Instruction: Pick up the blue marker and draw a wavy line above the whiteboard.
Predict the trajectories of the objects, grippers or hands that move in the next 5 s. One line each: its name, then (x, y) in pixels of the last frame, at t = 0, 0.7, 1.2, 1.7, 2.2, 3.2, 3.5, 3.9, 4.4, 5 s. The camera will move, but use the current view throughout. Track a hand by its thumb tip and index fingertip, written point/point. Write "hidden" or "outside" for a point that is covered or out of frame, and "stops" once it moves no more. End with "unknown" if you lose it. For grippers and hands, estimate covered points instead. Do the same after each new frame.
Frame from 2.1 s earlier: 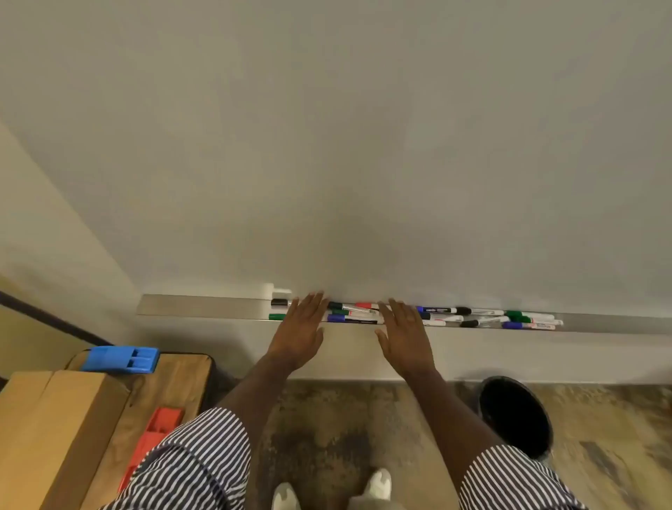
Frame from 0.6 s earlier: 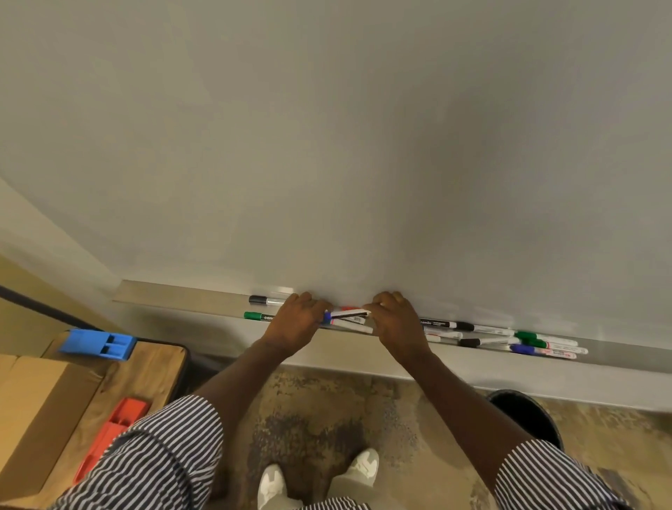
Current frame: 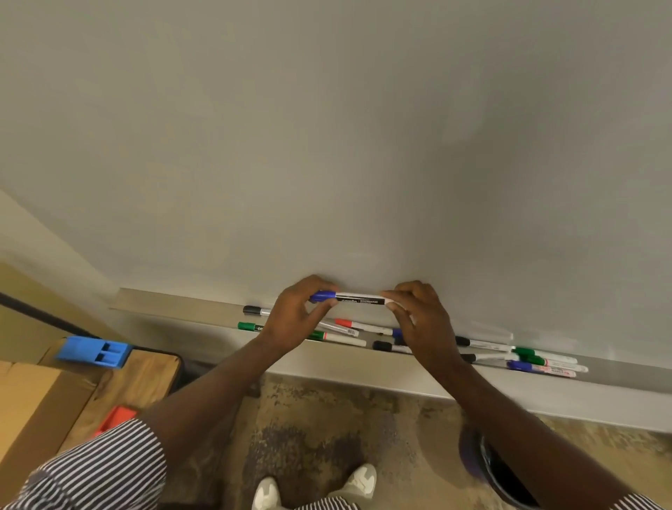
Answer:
blue whiteboard marker: (353, 299) (362, 246) (336, 181) (324, 160) (383, 166) (600, 9) hidden hidden hidden hidden
blue marker cap: (323, 297) (311, 243) (279, 172) (258, 147) (320, 153) outside outside hidden hidden hidden
left hand: (335, 297)/(335, 291) (329, 234)/(332, 223) (273, 164)/(301, 153) (261, 144)/(288, 131) (322, 145)/(351, 133) outside unknown
right hand: (392, 301)/(386, 293) (426, 242)/(397, 238) (327, 170)/(316, 166) (325, 145)/(312, 154) (396, 153)/(369, 148) outside unknown

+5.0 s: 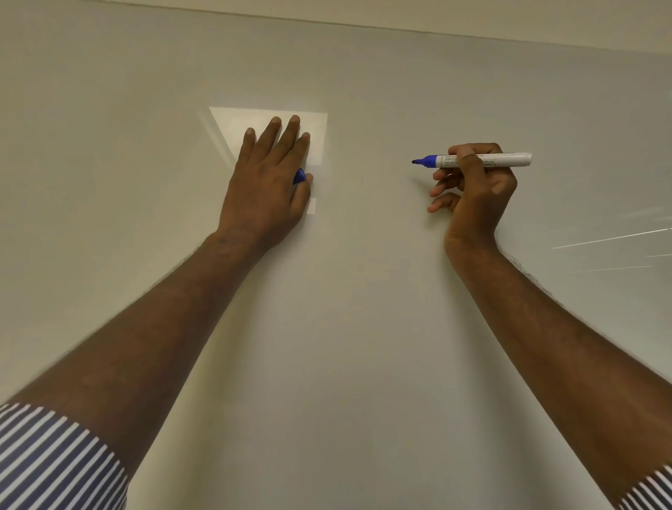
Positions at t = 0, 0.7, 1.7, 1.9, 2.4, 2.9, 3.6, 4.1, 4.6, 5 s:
blue whiteboard marker: (472, 161) (449, 173) (447, 220) (448, 246) (431, 336) (473, 229) (500, 171) (501, 205) (498, 271) (486, 345)
blue marker cap: (299, 177) (299, 179) (293, 195) (292, 197) (290, 205) (288, 210) (287, 214) (285, 217) (284, 223) (267, 249)
left hand: (302, 173)/(300, 132) (304, 174)/(300, 134) (298, 190)/(294, 145) (297, 193)/(292, 148) (294, 201)/(291, 156) (292, 207)/(289, 162) (293, 209)/(287, 163) (291, 212)/(284, 166) (290, 218)/(284, 173) (281, 239)/(280, 204)
right hand: (460, 154)/(451, 156) (439, 166)/(428, 164) (433, 211)/(423, 213) (432, 236)/(424, 236) (411, 329)/(402, 332) (454, 223)/(446, 223) (485, 164)/(476, 163) (484, 198)/(475, 199) (477, 260)/(467, 262) (465, 334)/(456, 342)

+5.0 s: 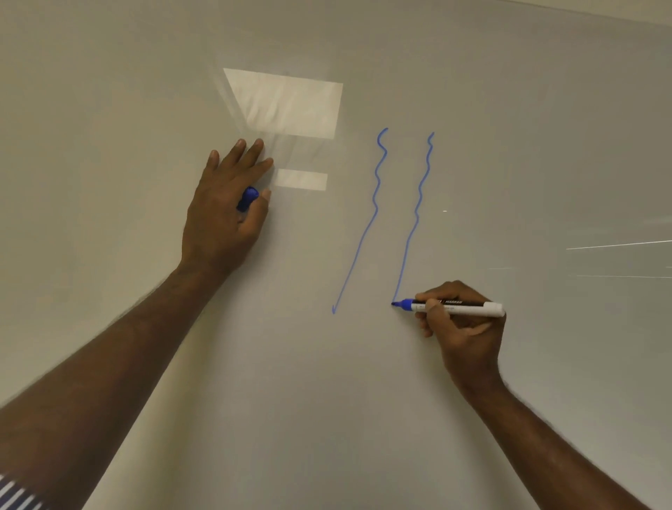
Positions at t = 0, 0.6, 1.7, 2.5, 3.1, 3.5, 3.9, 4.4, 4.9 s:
blue whiteboard marker: (448, 307) (416, 311) (331, 333) (315, 363) (249, 461) outside outside outside outside
blue marker cap: (248, 199) (226, 298) (280, 313) (270, 350) (209, 456) outside outside outside outside
left hand: (262, 189)/(264, 155) (234, 283)/(255, 257) (271, 292)/(336, 292) (285, 340)/(302, 331) (224, 467)/(230, 453) outside outside outside outside
right hand: (430, 296)/(420, 302) (412, 307)/(398, 298) (336, 334)/(326, 318) (317, 369)/(313, 351) (241, 477)/(241, 459) outside outside outside outside

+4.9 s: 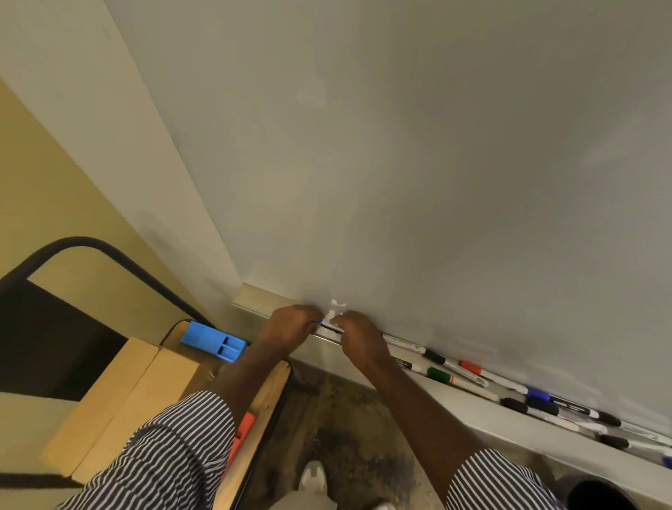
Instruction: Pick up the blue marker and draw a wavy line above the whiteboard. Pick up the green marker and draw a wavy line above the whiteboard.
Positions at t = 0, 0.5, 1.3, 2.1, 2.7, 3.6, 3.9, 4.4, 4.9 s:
blue whiteboard marker: (330, 327) (336, 341) stops
blue marker cap: (317, 323) (324, 337) (317, 332) stops
green whiteboard marker: (402, 364) (402, 364) (393, 362) (432, 363) (502, 378) (530, 343) (522, 351) (513, 355) (529, 358)
green marker cap: hidden hidden (383, 355) (409, 352) (462, 338) (484, 312) (473, 320) (452, 312) (431, 303)
left hand: (318, 326)/(320, 318) (321, 336)/(326, 323) (366, 360)/(374, 357) (413, 358)/(412, 349) (470, 352)/(469, 344) (492, 310)/(516, 319) (480, 322)/(493, 321) (480, 327)/(494, 329) (437, 301)/(451, 304)
right hand: (348, 335)/(335, 320) (352, 345)/(339, 329) (388, 361)/(387, 351) (432, 365)/(425, 353) (480, 357)/(467, 364) (508, 333)/(499, 306) (501, 337)/(487, 315) (486, 336)/(467, 328) (500, 339)/(489, 339)

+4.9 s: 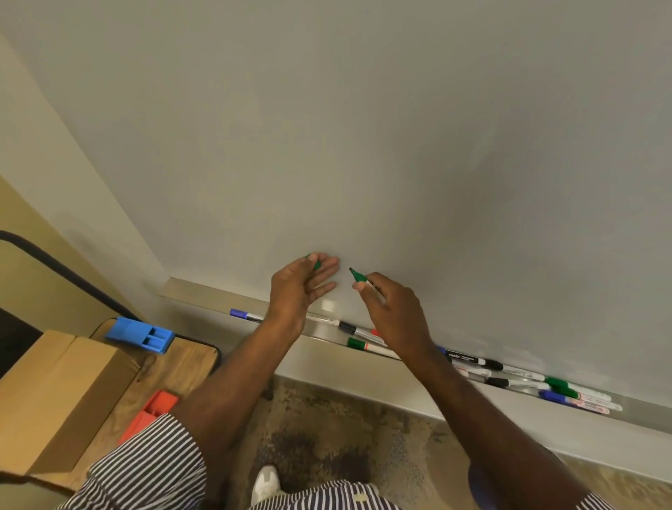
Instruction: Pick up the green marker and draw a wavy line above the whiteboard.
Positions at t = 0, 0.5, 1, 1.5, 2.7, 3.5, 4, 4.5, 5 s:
green whiteboard marker: (373, 288) (422, 211) outside hidden hidden hidden hidden hidden hidden
green marker cap: (315, 264) (325, 180) outside hidden hidden hidden hidden hidden hidden
left hand: (313, 258)/(327, 261) (343, 161)/(345, 200) outside unknown
right hand: (361, 282)/(358, 286) (419, 202)/(400, 183) outside unknown

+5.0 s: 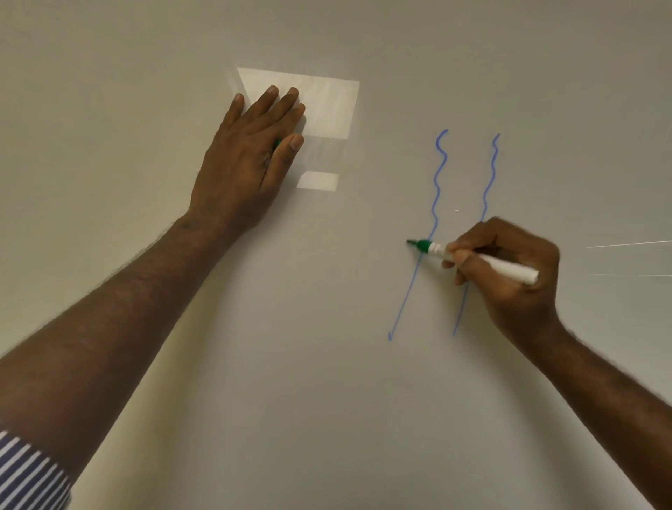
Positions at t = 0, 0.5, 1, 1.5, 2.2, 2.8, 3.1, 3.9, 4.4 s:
green whiteboard marker: (474, 261) (452, 347) (389, 348) hidden hidden (219, 472) outside outside outside
green marker cap: (276, 144) (256, 194) (250, 268) (266, 256) (269, 273) (289, 338) (330, 374) outside outside
left hand: (293, 133)/(296, 103) (269, 181)/(276, 147) (219, 238)/(253, 190) (220, 229)/(289, 189) (243, 245)/(326, 212) (269, 311)/(302, 323) (351, 369)/(359, 360) outside outside
right hand: (453, 249)/(452, 256) (405, 318)/(404, 324) (380, 296)/(364, 272) (347, 288)/(334, 260) (324, 290)/(321, 265) (344, 355)/(332, 329) (404, 398)/(391, 372) outside outside

